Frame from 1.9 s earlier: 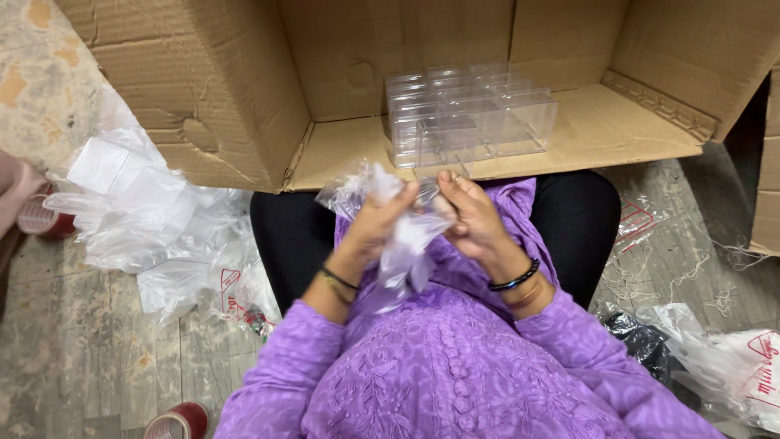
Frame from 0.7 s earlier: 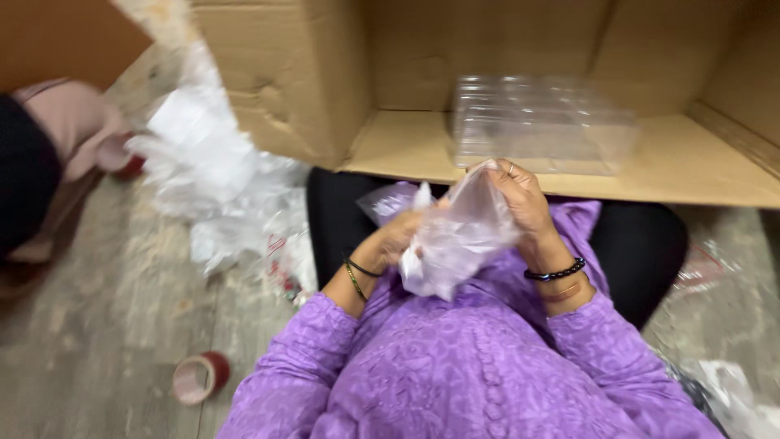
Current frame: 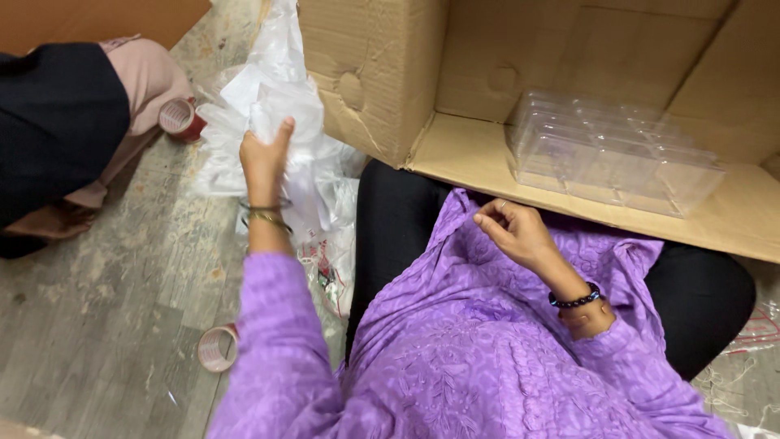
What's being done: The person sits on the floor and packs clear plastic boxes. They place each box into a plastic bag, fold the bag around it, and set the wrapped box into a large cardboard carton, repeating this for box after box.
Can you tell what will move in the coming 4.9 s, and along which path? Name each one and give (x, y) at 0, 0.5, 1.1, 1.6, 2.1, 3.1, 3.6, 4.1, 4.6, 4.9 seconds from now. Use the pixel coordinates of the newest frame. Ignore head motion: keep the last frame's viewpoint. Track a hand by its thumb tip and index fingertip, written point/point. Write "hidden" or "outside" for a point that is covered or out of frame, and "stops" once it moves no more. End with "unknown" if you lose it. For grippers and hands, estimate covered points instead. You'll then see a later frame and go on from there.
bunch of thin plastic bags: (296, 189) (454, 219) (485, 240) (474, 253) (436, 263) (460, 228) (452, 275) (287, 174) (449, 199) (480, 220)
thin translucent plastic bag: hidden hidden (521, 216) (517, 241) (493, 240) (491, 175) (515, 226) (270, 95) (285, 123) (285, 123)
clear plastic box: hidden (556, 166) (556, 166) (556, 166) (556, 166) (517, 177) (524, 222) (271, 80) hidden hidden
left hand: (289, 113)/(273, 125) (468, 175)/(465, 160) (502, 196)/(505, 200) (496, 217)/(501, 231) (459, 220)/(470, 222) (462, 160)/(470, 149) (468, 215)/(482, 225) (261, 69)/(256, 101) (457, 159)/(455, 141) (495, 178)/(493, 167)
right hand: (478, 218)/(479, 219) (490, 176)/(491, 170) (556, 186)/(539, 198) (562, 205)/(550, 220) (575, 203)/(562, 220) (539, 170)/(532, 175) (500, 193)/(503, 177) (493, 196)/(496, 199) (482, 165)/(480, 158) (526, 173)/(522, 183)

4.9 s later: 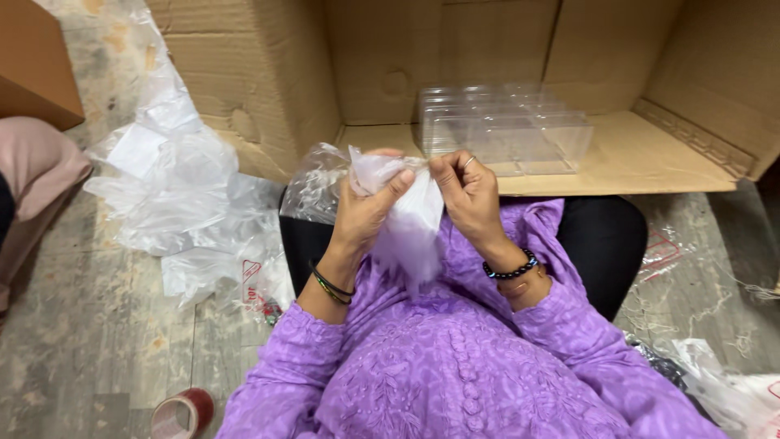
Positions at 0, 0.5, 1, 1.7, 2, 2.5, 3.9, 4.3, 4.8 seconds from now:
bunch of thin plastic bags: (405, 219) (424, 236) (428, 244) (402, 248) (442, 215) (421, 235) (372, 284) (213, 275) (258, 234)
thin translucent plastic bag: hidden (442, 203) (448, 211) (455, 212) (484, 162) (456, 176) (428, 273) (188, 199) (167, 179)
clear plastic box: (500, 146) (500, 146) (500, 146) (500, 146) (500, 146) (477, 165) (436, 269) (195, 191) hidden
clear plastic box: (558, 144) (558, 144) (558, 144) (558, 144) (558, 144) (558, 144) (558, 144) (545, 139) (479, 142)
left hand: (406, 177)/(403, 168) (416, 183)/(420, 185) (428, 191)/(430, 191) (421, 174)/(432, 180) (467, 127)/(459, 123) (442, 145)/(453, 146) (408, 249)/(418, 250) (168, 216)/(178, 212) (232, 188)/(227, 175)
right hand: (434, 166)/(434, 175) (457, 176)/(455, 186) (462, 184)/(459, 193) (499, 185)/(499, 179) (522, 133)/(525, 131) (499, 149)/(487, 140) (419, 207)/(425, 204) (525, 159)/(577, 116) (448, 166)/(492, 116)

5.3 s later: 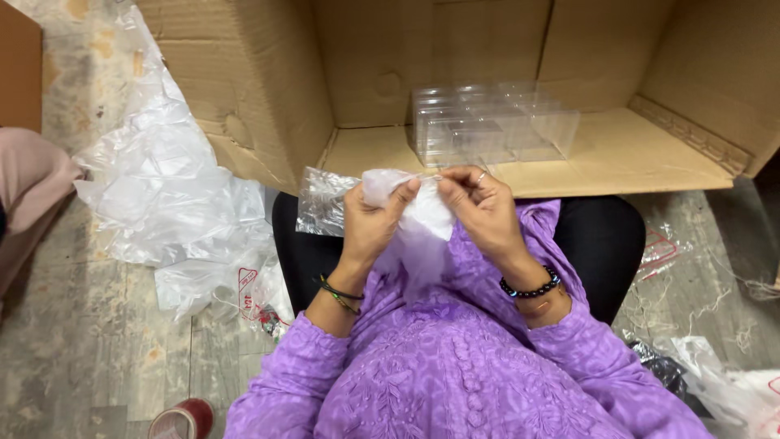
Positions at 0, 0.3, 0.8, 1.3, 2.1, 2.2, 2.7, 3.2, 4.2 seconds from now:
bunch of thin plastic bags: (414, 232) (419, 238) (388, 260) (432, 215) (293, 258) (235, 238) (347, 199) (407, 214) (413, 243)
thin translucent plastic bag: hidden (437, 205) (451, 232) (460, 142) (257, 145) (166, 143) (155, 169) stops
clear plastic box: (461, 146) (461, 146) (461, 146) (468, 151) (257, 141) (163, 130) hidden hidden hidden
left hand: (417, 181)/(410, 178) (420, 185)/(417, 183) (401, 204)/(409, 204) (443, 152)/(439, 139) (231, 185)/(251, 184) (162, 148)/(186, 168) (309, 154)/(316, 144) (411, 173)/(403, 174) (417, 194)/(423, 202)
right hand: (444, 182)/(440, 179) (449, 178)/(448, 183) (476, 200)/(473, 195) (498, 128)/(496, 150) (431, 178)/(435, 188) (436, 176)/(441, 187) (413, 175)/(414, 164) (446, 174)/(440, 168) (463, 177)/(458, 185)

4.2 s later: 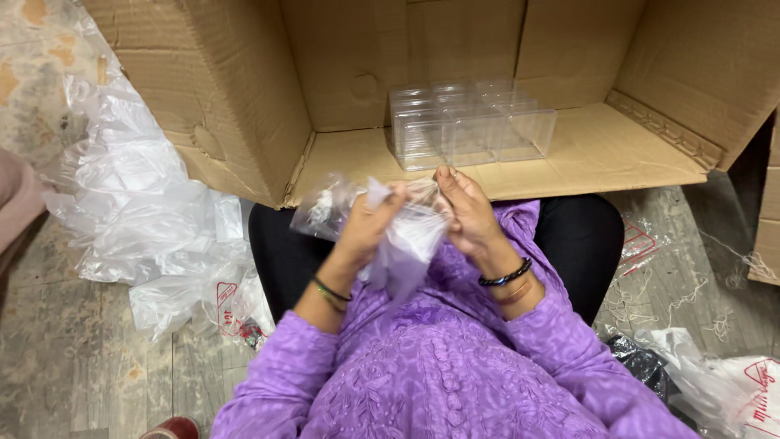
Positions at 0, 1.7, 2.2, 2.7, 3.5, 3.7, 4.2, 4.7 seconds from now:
bunch of thin plastic bags: (397, 246) (227, 303) (174, 268) (345, 172) (366, 254) (367, 264) (366, 264) (373, 263)
thin translucent plastic bag: (422, 217) (162, 188) (126, 207) (136, 183) stops
clear plastic box: (422, 144) (165, 170) (160, 164) stops
clear plastic box: hidden (416, 136) (417, 144) (421, 141) (400, 186) (389, 192) (394, 197) (395, 197)
left hand: (399, 197)/(406, 205) (155, 229)/(159, 207) (139, 198)/(126, 205) (413, 135)/(400, 131) (369, 204)/(360, 159) (384, 217)/(373, 156) (387, 220)/(378, 163) (392, 211)/(382, 164)
right hand: (444, 178)/(439, 187) (411, 181)/(418, 174) (434, 171)/(439, 168) (516, 183)/(530, 170) (407, 225)/(424, 170) (409, 236)/(423, 176) (410, 246)/(421, 184) (410, 242)/(421, 179)

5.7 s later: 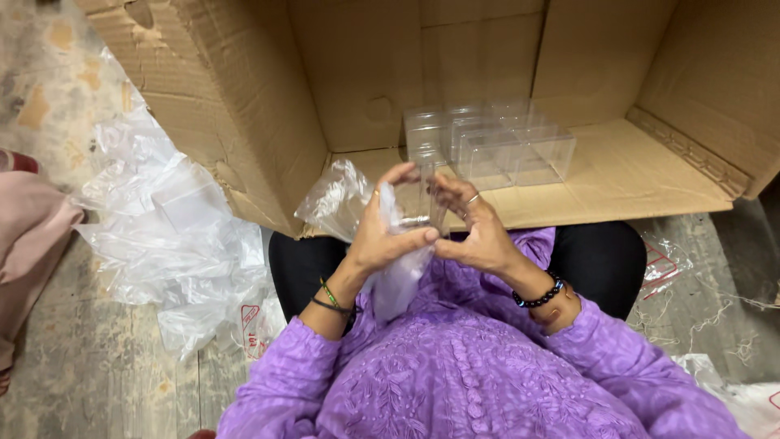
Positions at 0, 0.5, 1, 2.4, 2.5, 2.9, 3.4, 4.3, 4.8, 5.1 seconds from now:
bunch of thin plastic bags: (396, 262) (366, 249) (408, 220) (394, 255) (397, 264) (438, 242) (419, 243) (205, 306) (259, 252) (396, 229)
thin translucent plastic bag: hidden hidden hidden (460, 232) (451, 219) (459, 172) (448, 179) (124, 217) (137, 206) (146, 197)
clear plastic box: (418, 198) (424, 157) stops
clear plastic box: (490, 161) (490, 161) (490, 161) (490, 161) (490, 161) (490, 161) (473, 175) (114, 209) hidden hidden
clear plastic box: (546, 157) (546, 157) (546, 157) (546, 157) (546, 157) (546, 157) (546, 157) (524, 156) (478, 162) (477, 161)
left hand: (432, 242)/(409, 172) (371, 182)/(381, 194) (410, 154)/(404, 175) (408, 203)/(421, 213) (416, 199)/(427, 207) (453, 176)/(458, 174) (434, 173)/(442, 173) (103, 225)/(142, 238) (211, 191)/(220, 190) (398, 158)/(396, 151)
right hand: (432, 248)/(438, 179) (427, 186)/(409, 143) (446, 172)/(443, 157) (499, 205)/(496, 202) (500, 205)/(497, 196) (509, 157)/(508, 154) (491, 171)/(490, 178) (504, 184)/(543, 138) (456, 182)/(484, 143) (410, 215)/(419, 164)

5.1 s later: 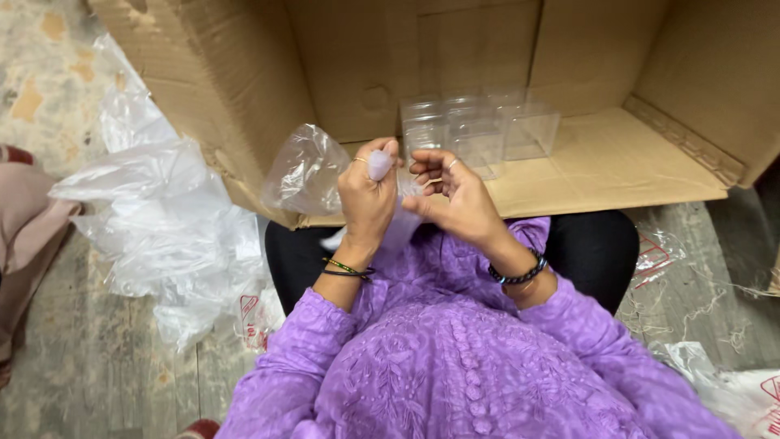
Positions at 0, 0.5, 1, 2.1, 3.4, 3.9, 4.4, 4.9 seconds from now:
bunch of thin plastic bags: (392, 219) (413, 229) (408, 239) (306, 308) (206, 290) (342, 253) (382, 266) (368, 294)
thin translucent plastic bag: hidden (431, 194) (458, 192) (307, 218) (143, 220) (146, 209) stops
clear plastic box: (423, 138) (423, 138) (423, 138) (423, 138) (430, 149) (428, 146) (404, 223) (404, 264)
clear plastic box: (473, 152) (473, 152) (473, 152) (312, 211) hidden hidden hidden hidden
left hand: (394, 148)/(392, 141) (422, 176)/(423, 188) (433, 164)/(435, 156) (262, 259)/(276, 226) (162, 226)/(152, 229) (362, 188)/(361, 183) (366, 194)/(416, 176) (368, 203)/(417, 206)
right hand: (406, 206)/(415, 154) (446, 174)/(442, 179) (504, 158)/(505, 155) (459, 159)/(462, 155) (425, 176)/(426, 117) (418, 163)/(431, 106) (448, 197)/(463, 173) (427, 265)/(421, 208)

